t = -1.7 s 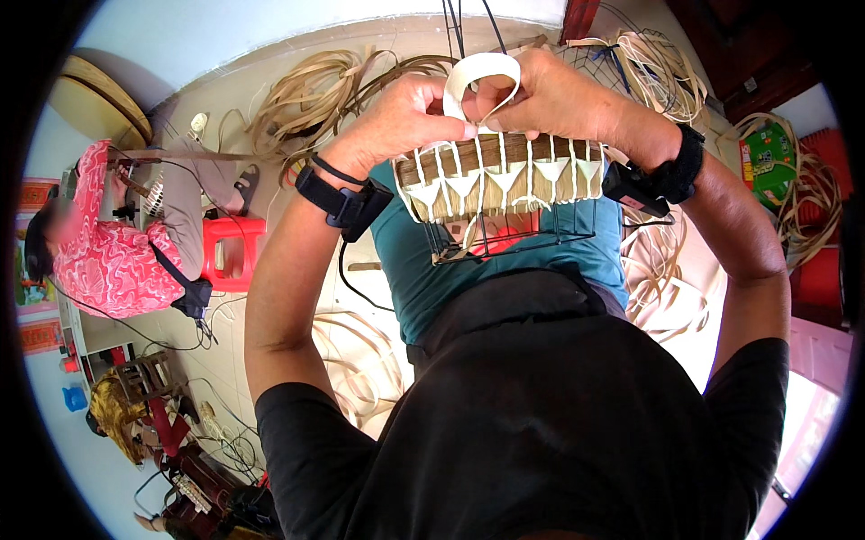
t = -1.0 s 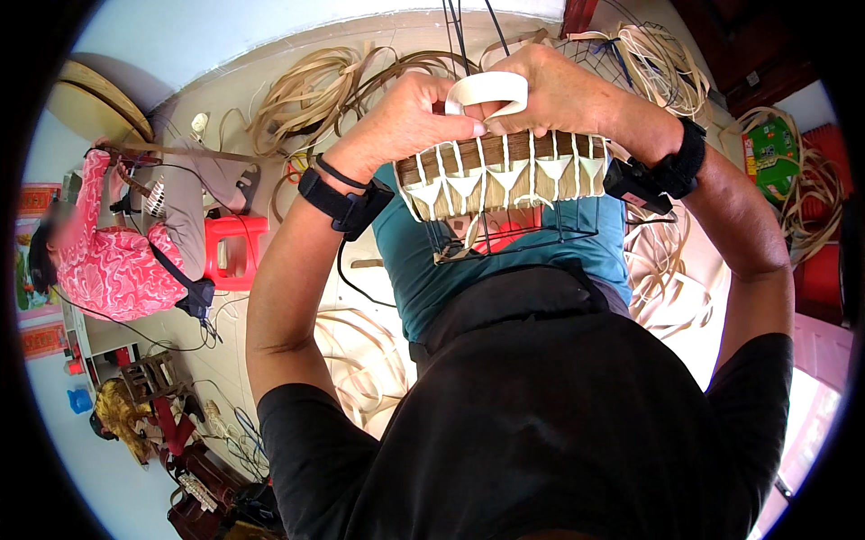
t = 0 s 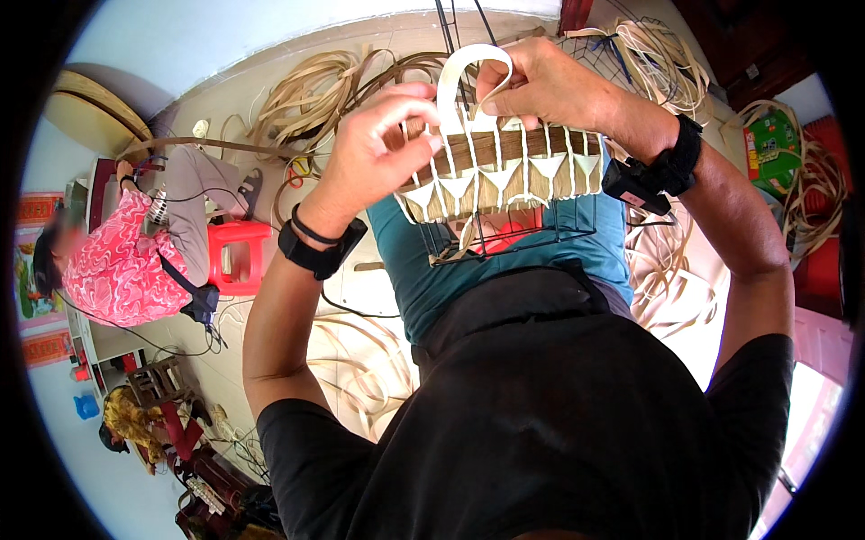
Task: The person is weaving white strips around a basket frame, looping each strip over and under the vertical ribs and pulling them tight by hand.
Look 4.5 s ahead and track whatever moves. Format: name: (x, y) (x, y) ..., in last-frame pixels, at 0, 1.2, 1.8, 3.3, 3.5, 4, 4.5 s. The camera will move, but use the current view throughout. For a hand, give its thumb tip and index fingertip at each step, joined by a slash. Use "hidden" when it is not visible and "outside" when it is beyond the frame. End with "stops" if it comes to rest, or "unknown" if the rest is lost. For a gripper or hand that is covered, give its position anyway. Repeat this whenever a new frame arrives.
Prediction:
left hand: (432, 141)/(428, 125) (458, 156)/(453, 152) (456, 154)/(450, 149) (458, 158)/(448, 140) (459, 161)/(453, 140) (472, 143)/(454, 143) (477, 172)/(457, 148)
right hand: (485, 106)/(489, 102) (491, 114)/(495, 108) (487, 116)/(487, 105) (528, 207)/(507, 177) (530, 208)/(511, 179) (527, 165)/(509, 144) (491, 114)/(492, 109)

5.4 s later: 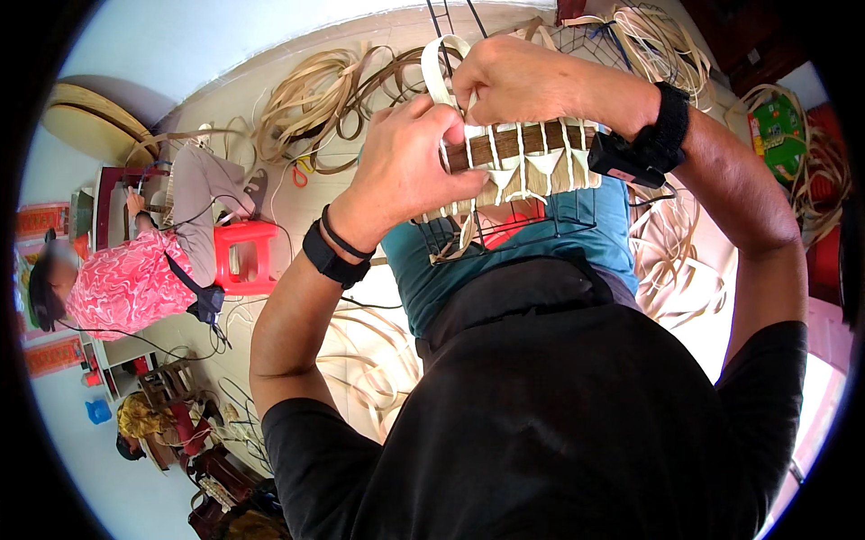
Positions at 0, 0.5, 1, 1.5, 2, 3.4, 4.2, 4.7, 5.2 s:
woven wire-frame basket: (497, 170) (501, 187) (504, 190) (506, 185) (500, 184) (492, 175) stops
white weaving strip: (438, 45) (443, 58) (441, 63) (443, 58) (440, 61) (449, 51) (451, 54) (450, 57) (455, 68)
left hand: (473, 177)/(452, 143) (473, 191)/(456, 153) (480, 196)/(455, 164) (482, 190)/(462, 152) (475, 192)/(457, 154) (458, 183)/(453, 152) stops
right hand: (487, 117)/(476, 110) (492, 147)/(484, 142) (489, 149)/(484, 142) (482, 142)/(475, 137) (479, 142)/(471, 139) (494, 192)/(486, 177) (483, 183)/(482, 172) (488, 185)/(486, 172) (493, 215)/(497, 215)

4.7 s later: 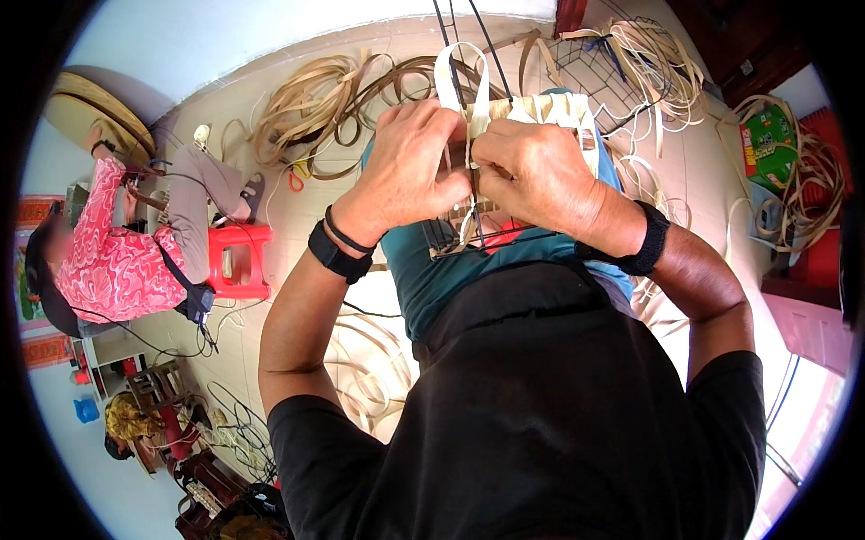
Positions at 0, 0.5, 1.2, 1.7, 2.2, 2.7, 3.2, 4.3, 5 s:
white weaving strip: (456, 47) (460, 57) (456, 50) (465, 47) (462, 47) (460, 52) (465, 82) (502, 217) (508, 243)
left hand: (455, 172)/(453, 138) (458, 172)/(457, 135) (466, 178)/(469, 126) (474, 168)/(476, 147) (473, 153)/(466, 147) (470, 159)/(459, 149) (456, 162)/(472, 115) (459, 153)/(459, 105) (476, 121)/(471, 108)
right hand: (489, 170)/(487, 157) (493, 197)/(498, 196) (510, 176)/(511, 163) (509, 171)/(509, 157) (505, 170)/(508, 148) (496, 169)/(496, 152) (513, 219)/(500, 201) (544, 303)/(538, 298) (492, 209)/(487, 178)

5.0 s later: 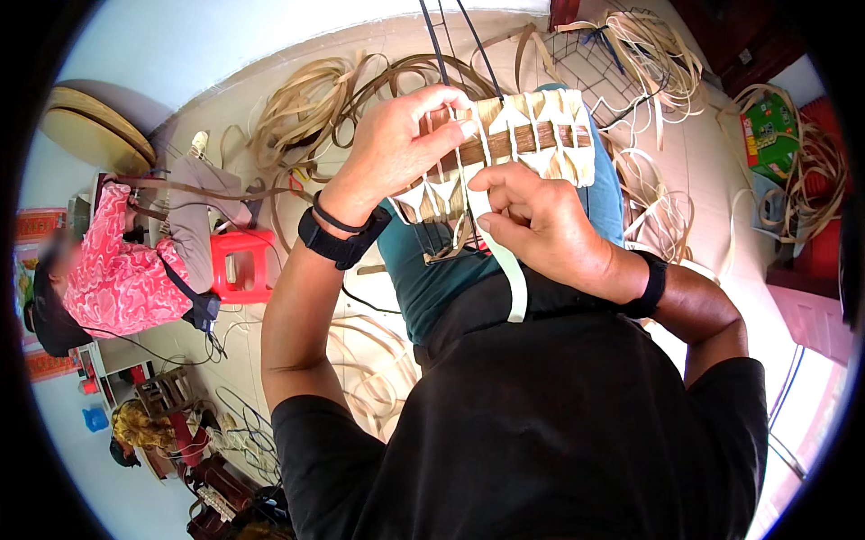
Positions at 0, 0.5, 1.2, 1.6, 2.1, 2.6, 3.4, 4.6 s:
left hand: (467, 129)/(462, 114) (460, 132)/(464, 123) (476, 151)/(462, 122) (487, 187)/(468, 113) (476, 183)/(463, 99) (483, 185)/(441, 73) (482, 184)/(441, 73) (476, 165)/(461, 104)
right hand: (487, 220)/(480, 188) (496, 243)/(478, 229) (526, 209)/(513, 172) (507, 182)/(511, 166) (496, 173)/(498, 157) (479, 116)/(469, 113) (474, 112)/(470, 103) (525, 126)/(506, 117)

